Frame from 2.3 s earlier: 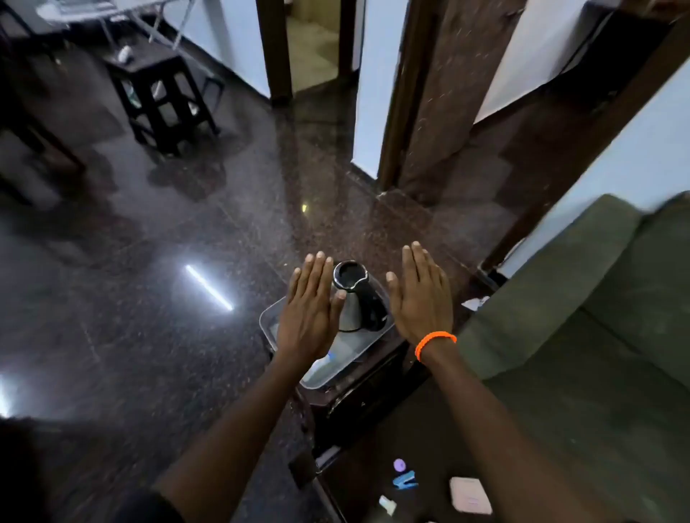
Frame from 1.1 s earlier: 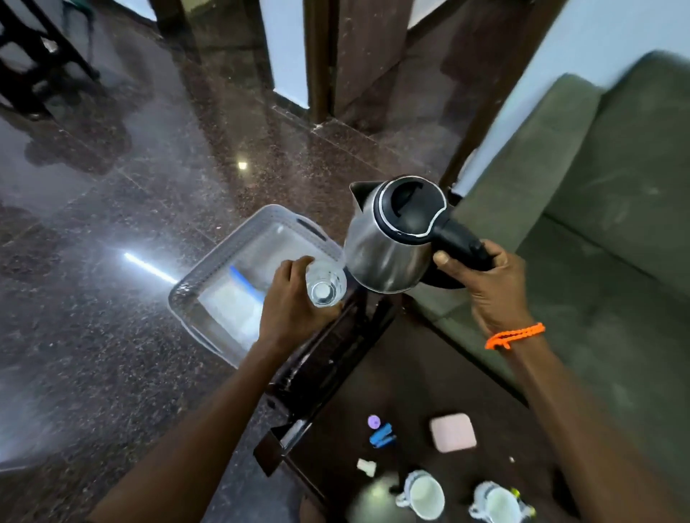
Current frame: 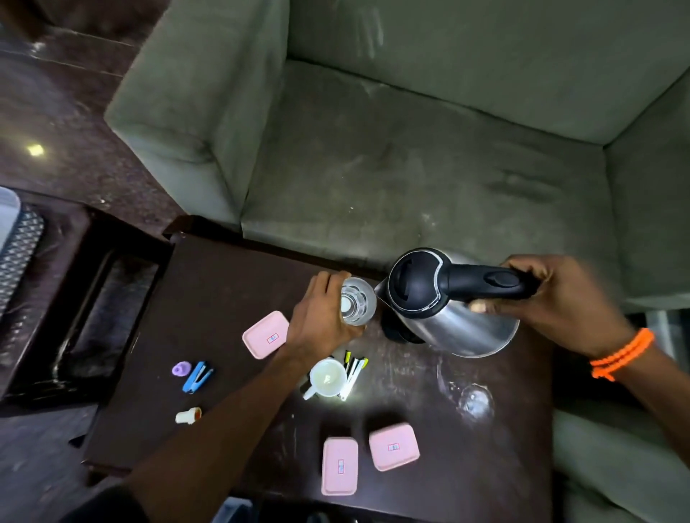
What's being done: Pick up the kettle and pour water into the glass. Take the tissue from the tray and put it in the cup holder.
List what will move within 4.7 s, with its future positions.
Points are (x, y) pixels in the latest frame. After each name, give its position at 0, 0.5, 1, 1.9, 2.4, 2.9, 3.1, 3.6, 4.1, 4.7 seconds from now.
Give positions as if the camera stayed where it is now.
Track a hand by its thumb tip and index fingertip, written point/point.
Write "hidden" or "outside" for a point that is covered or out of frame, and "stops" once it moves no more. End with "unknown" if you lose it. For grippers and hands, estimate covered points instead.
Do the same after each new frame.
steel electric kettle: (447, 302) (443, 303) (466, 295) (491, 300) (473, 301) (466, 295) (411, 284) (104, 215) outside outside
clear drinking glass: (356, 302) (356, 304) (351, 304) (343, 309) (342, 309) (341, 309) (349, 306) stops
left hand: (365, 328)/(349, 279) (358, 330)/(344, 281) (351, 331)/(336, 284) (347, 338)/(329, 288) (345, 345)/(322, 287) (324, 322)/(303, 285) (274, 302)/(260, 280) outside outside outside
right hand: (473, 310)/(499, 298) (450, 308)/(474, 296) (480, 311)/(493, 289) (522, 297)/(525, 270) (483, 302)/(488, 273) (516, 321)/(495, 316) (462, 301)/(461, 276) (91, 230)/(66, 193) outside outside

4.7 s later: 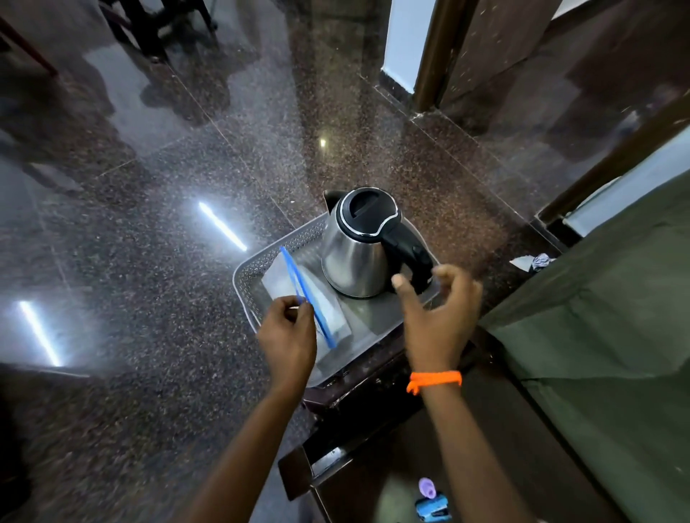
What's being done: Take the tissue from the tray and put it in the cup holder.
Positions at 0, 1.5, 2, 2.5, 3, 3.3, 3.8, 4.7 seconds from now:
clear zip bag with blue seal: (305, 299) outside outside outside outside outside outside (484, 507)
folded white tissue: (296, 293) outside outside outside outside stops
left hand: (304, 305)/(308, 305) outside outside outside outside outside (471, 446)/(475, 455) (428, 482)/(437, 469)

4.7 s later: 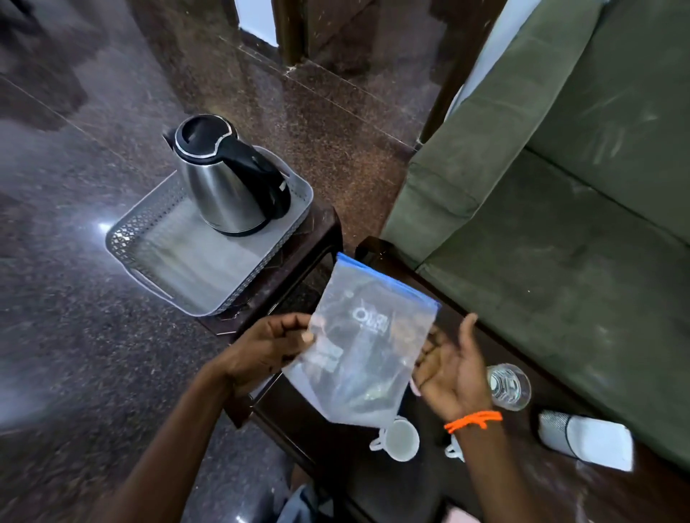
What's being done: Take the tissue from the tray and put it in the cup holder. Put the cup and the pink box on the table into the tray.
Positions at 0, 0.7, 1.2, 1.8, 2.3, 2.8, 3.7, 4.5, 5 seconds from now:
clear zip bag with blue seal: (361, 343) (308, 345) (254, 276) (193, 267) (191, 268) (190, 260) stops
white cup: (456, 448) (456, 448) (456, 448) (456, 448) (456, 448) (456, 448) (474, 450) (316, 289) (174, 211)
pink box: hidden hidden hidden hidden hidden hidden outside (365, 307) (195, 268)
left hand: (315, 342)/(324, 332) (263, 328)/(258, 297) (173, 263)/(176, 270) (168, 267)/(178, 255) (142, 289)/(137, 283) (324, 341)/(323, 332) (486, 482)/(498, 442) (330, 314)/(325, 271) (181, 225)/(170, 193)
right hand: (457, 312)/(415, 318) (342, 341)/(365, 288) (313, 287)/(284, 270) (217, 264)/(216, 241) (219, 258)/(210, 253) (358, 331)/(360, 321) (487, 519)/(525, 522) (332, 323)/(377, 286) (182, 282)/(204, 249)

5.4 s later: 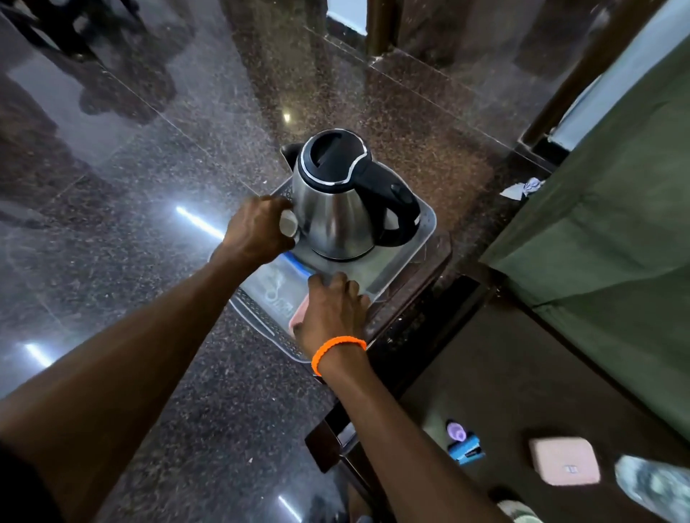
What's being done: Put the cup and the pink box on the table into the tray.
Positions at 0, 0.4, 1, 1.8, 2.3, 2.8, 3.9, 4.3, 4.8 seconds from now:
white cup: (517, 512) (517, 512) outside (391, 282) (363, 272) hidden (356, 276) stops
pink box: (300, 315) (311, 325) stops
pink box: outside outside outside (470, 394) (384, 323) (300, 281) (288, 297) stops
pink box: (564, 460) (564, 460) (564, 460) (564, 460) (564, 460) (564, 460) (554, 452) (553, 450) (403, 310)
left hand: (294, 245)/(291, 208) (319, 251)/(296, 219) outside (418, 323)/(393, 273) (374, 287)/(357, 263) (258, 265)/(256, 249) (523, 401)/(522, 387) (545, 442)/(543, 446) (372, 308)/(373, 317)
right hand: (296, 320)/(313, 280) (339, 336)/(357, 308) outside (435, 427)/(481, 345) (371, 347)/(400, 282) (281, 314)/(321, 242) (523, 450)/(575, 441) (534, 471)/(576, 443) (376, 342)/(415, 301)

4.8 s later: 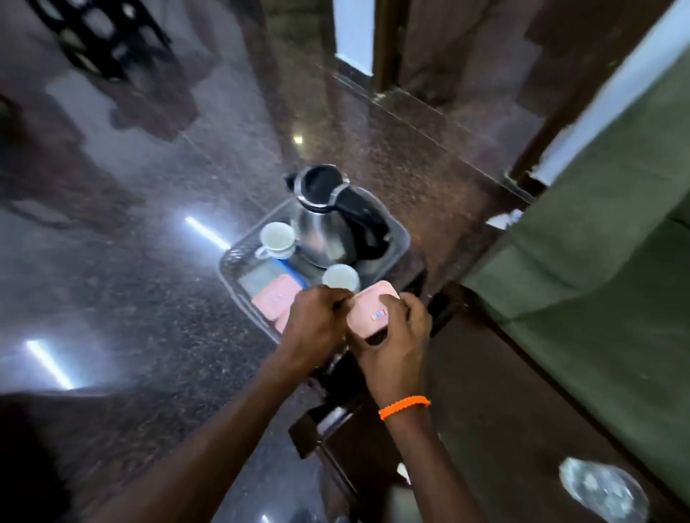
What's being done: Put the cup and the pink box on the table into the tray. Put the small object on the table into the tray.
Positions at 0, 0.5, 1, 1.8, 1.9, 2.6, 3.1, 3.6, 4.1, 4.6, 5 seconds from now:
pink box: (372, 310) (253, 268) (257, 273) stops
small blue stapler: (430, 442) (430, 442) (430, 442) (429, 443) (441, 448) (297, 307) stops
small white bottle: (403, 471) hidden hidden (402, 464) (400, 460) (277, 298) stops
small purple bottle: (421, 425) (421, 425) (421, 425) (421, 425) (421, 425) (421, 425) (420, 425) (420, 425) (376, 355) (262, 296) (269, 294)
bunch of yellow-capped pens: outside outside outside outside outside outside outside outside (471, 436) (312, 276) (298, 314)
left hand: (346, 305)/(346, 312) (235, 264)/(241, 258) (269, 287)/(267, 265) (406, 472)/(405, 452) (410, 473)/(404, 457) (277, 305)/(281, 290) (344, 345)/(345, 325) (422, 435)/(416, 426) (380, 351)/(376, 356) (264, 301)/(258, 296) (275, 298)/(264, 290)
right hand: (347, 332)/(381, 302) (235, 286)/(256, 263) (284, 295)/(292, 276) (414, 454)/(432, 432) (424, 458)/(444, 441) (287, 315)/(305, 293) (396, 400)/(417, 388) outside (466, 438)/(472, 428) (310, 284)/(315, 276) (297, 301)/(317, 296)

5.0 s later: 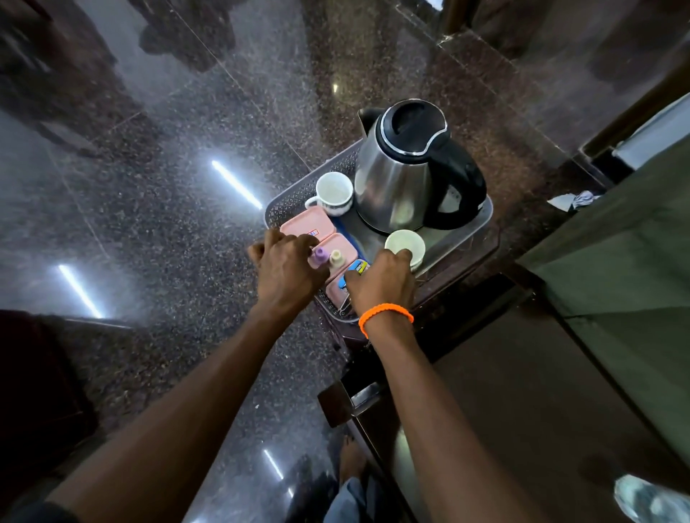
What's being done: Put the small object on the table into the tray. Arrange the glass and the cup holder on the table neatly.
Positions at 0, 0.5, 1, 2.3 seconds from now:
bunch of yellow-capped pens: (355, 283) (361, 291) (398, 300) hidden
left hand: (328, 260)/(315, 249) (325, 270)/(313, 245) (387, 258)/(362, 207) outside
right hand: (354, 267)/(376, 263) (361, 268)/(382, 271) (436, 263)/(464, 215) outside

